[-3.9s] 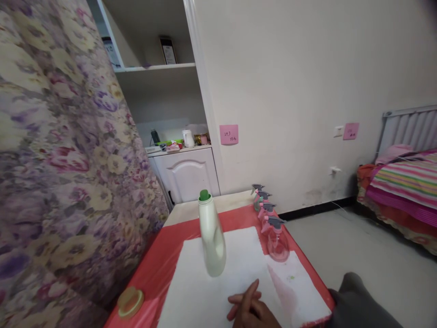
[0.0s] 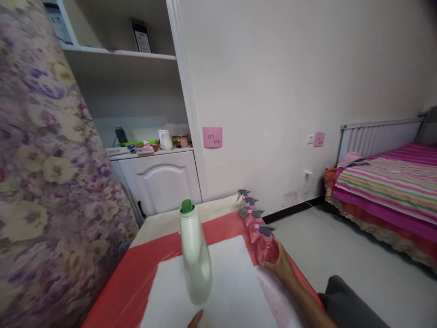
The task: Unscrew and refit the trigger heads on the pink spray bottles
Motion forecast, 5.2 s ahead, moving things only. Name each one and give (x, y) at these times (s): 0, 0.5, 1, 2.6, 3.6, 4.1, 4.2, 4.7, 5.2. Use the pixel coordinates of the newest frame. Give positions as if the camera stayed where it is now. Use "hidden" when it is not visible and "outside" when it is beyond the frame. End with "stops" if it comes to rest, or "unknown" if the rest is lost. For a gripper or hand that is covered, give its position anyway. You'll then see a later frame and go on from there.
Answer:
grey and pink trigger head: hidden hidden (224, 293) (211, 314) hidden hidden hidden (206, 312) (207, 315)

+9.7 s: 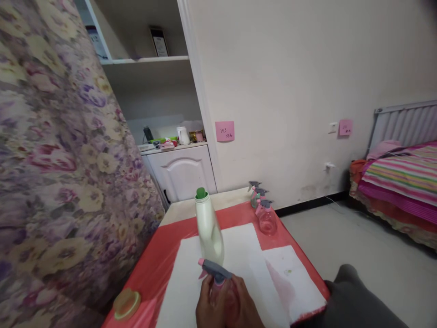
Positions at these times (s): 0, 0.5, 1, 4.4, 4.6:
grey and pink trigger head: (215, 272) (214, 268) (212, 263) hidden (181, 269)

